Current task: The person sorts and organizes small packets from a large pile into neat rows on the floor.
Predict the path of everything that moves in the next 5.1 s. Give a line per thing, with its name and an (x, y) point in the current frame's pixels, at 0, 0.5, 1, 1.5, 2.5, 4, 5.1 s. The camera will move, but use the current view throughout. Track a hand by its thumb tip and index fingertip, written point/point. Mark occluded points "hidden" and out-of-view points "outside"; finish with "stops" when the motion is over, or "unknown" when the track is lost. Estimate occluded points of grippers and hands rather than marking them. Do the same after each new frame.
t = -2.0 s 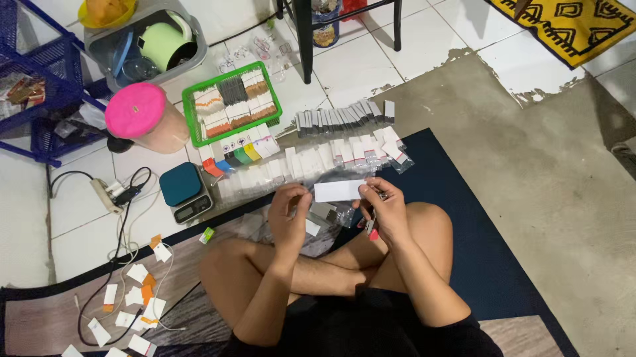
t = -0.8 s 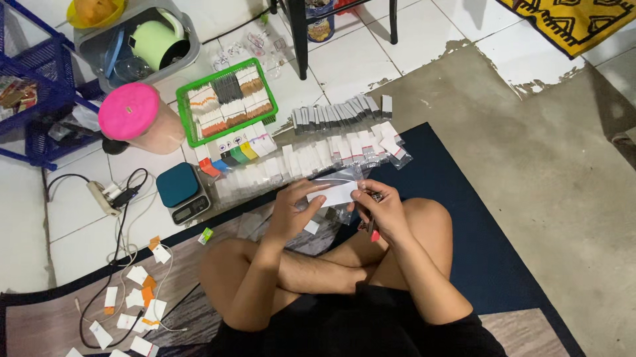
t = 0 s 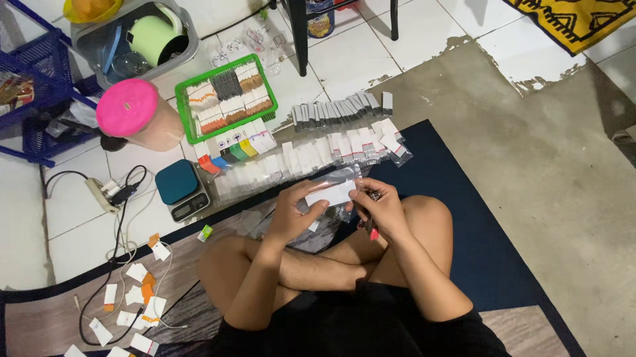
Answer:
white card packet in clear plastic: (331, 192) (332, 193) (332, 194) (333, 195) (341, 197) (345, 197) (337, 211)
left hand: (329, 199)/(332, 182) (331, 197)/(337, 186) (330, 202)/(335, 186) (332, 203)/(334, 187) (317, 199)/(306, 187) (322, 200)/(324, 198) (328, 213)/(330, 211)

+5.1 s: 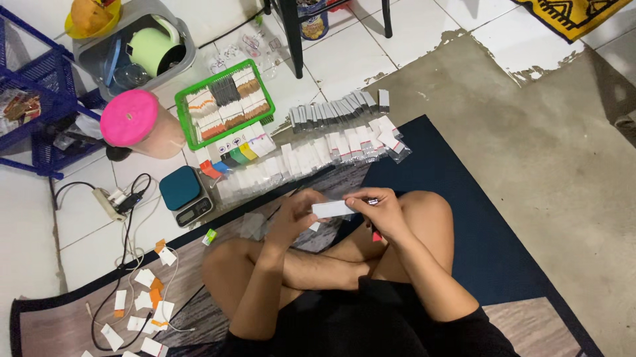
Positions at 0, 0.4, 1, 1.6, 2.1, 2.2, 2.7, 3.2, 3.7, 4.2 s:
white card packet in clear plastic: (333, 208) (337, 207) (341, 223) (334, 195) (334, 191) (333, 190) (330, 188) (336, 184) (339, 183) (336, 176)
small red and metal stapler: (375, 222) (385, 223) (394, 225) (382, 203) (377, 222) (375, 223) (371, 228) (367, 232) (368, 230) (413, 203)
left hand: (323, 210)/(325, 208) (327, 202)/(325, 199) (329, 220)/(334, 219) (333, 198)/(330, 183) (342, 196)/(342, 196) (345, 192)/(344, 199) (351, 190)/(354, 187) (324, 179)/(326, 189) (318, 176)/(319, 173) (320, 166)/(323, 170)
right hand: (346, 202)/(347, 195) (355, 201)/(348, 193) (362, 218)/(353, 218) (353, 200)/(352, 194) (345, 199)/(345, 197) (342, 199)/(341, 197) (347, 200)/(345, 195) (350, 201)/(348, 195) (350, 197)/(349, 190) (395, 193)/(399, 180)

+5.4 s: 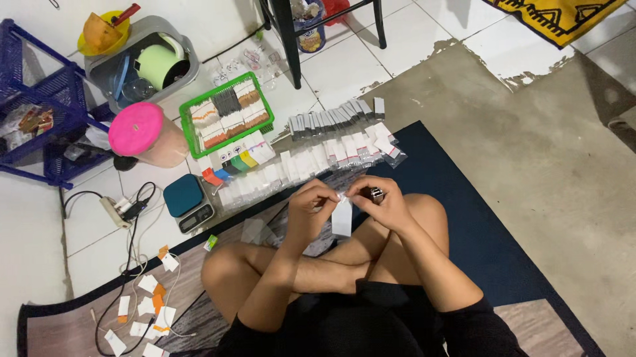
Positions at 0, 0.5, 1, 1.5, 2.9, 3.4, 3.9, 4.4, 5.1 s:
white card packet in clear plastic: (342, 216) (343, 206) (339, 205) (344, 204) (345, 199) (394, 150) (387, 113) (379, 101) hidden
small red and metal stapler: (376, 194) (375, 188) (373, 190) (379, 191) (381, 202) (398, 151) hidden hidden (377, 107)
left hand: (338, 192)/(342, 199) (346, 198)/(337, 188) (340, 192)/(340, 194) (343, 194)/(341, 195) (344, 202)/(348, 200) (373, 177)/(365, 171) (380, 206)/(372, 182) (381, 199)/(373, 176) (381, 199)/(373, 177)
right hand: (349, 195)/(348, 194) (346, 188)/(353, 179) (346, 189)/(351, 179) (391, 167)/(380, 170) (378, 172)/(373, 171) (384, 154)/(387, 149) (385, 115)/(390, 113) (379, 110)/(386, 107) (368, 108)/(374, 105)

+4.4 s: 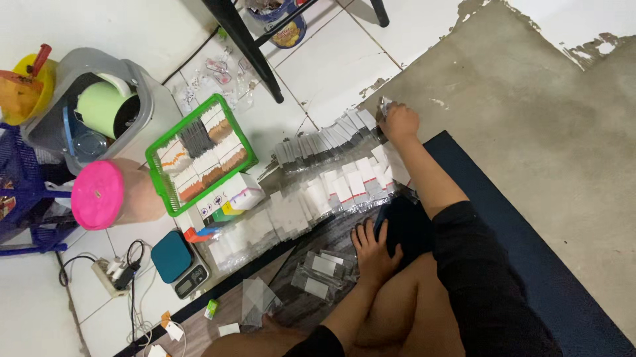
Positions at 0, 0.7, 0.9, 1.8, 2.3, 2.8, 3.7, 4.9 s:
small red and metal stapler: hidden (382, 119) (385, 122) (373, 124) hidden hidden (342, 141) (335, 146)
bunch of grey and white packets: (326, 141) (326, 141) (326, 141) (323, 141) (318, 141) (319, 143) (309, 148) (315, 148)
left hand: (400, 246)/(386, 219) (399, 248)/(386, 221) (398, 248)/(384, 221) (398, 246)/(384, 221) (397, 247)/(384, 221) (398, 247)/(385, 220) (396, 246)/(383, 222) (307, 156)/(300, 153)
right hand: (385, 119)/(395, 113) (369, 123)/(378, 116) (378, 124)/(384, 117) (369, 129)/(375, 120) (356, 127)/(367, 116) (362, 127)/(370, 121) (340, 146)/(346, 134) (328, 149)/(329, 137)

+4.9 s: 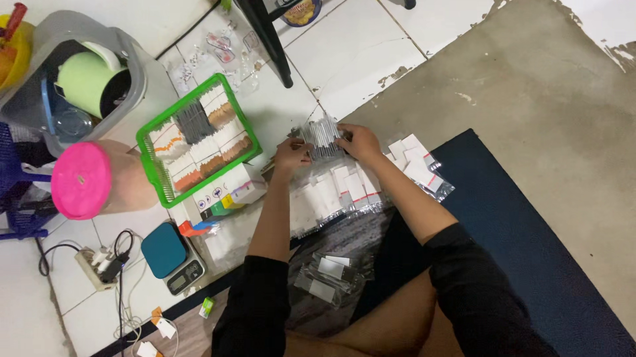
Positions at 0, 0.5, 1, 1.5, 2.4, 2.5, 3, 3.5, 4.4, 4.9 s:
bunch of grey and white packets: (321, 138) (316, 139) (312, 142) (323, 139) (324, 142) (324, 143) (327, 139) (324, 140) (326, 149) (307, 144)
left hand: (312, 146)/(304, 143) (306, 143)/(295, 140) (295, 136)/(287, 130) (320, 125)/(326, 111) (334, 165)/(319, 122) (335, 167)/(320, 125) (333, 161)/(320, 129) (332, 165)/(321, 118) (336, 169)/(326, 126) (265, 163)/(251, 148)

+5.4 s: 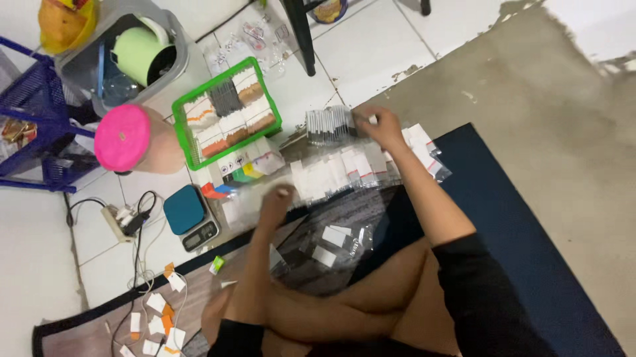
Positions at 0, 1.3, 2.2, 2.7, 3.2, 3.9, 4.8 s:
small red and metal stapler: (372, 120) (390, 217) (339, 301) (335, 327) (361, 309) (357, 303) (377, 355)
white card packet in clear plastic: (324, 256) (324, 256) (319, 297) (293, 329) (296, 303) (298, 306) (312, 346)
left hand: (293, 190)/(292, 187) (313, 256)/(311, 249) (318, 258)/(326, 258) (319, 288)/(335, 285) (295, 271)/(293, 267) (290, 286)/(300, 288) (288, 328)/(293, 324)
right hand: (359, 123)/(363, 114) (382, 220)/(383, 214) (311, 311)/(297, 284) (303, 341)/(309, 333) (321, 307)/(319, 280) (323, 289)/(329, 278) (339, 333)/(343, 320)

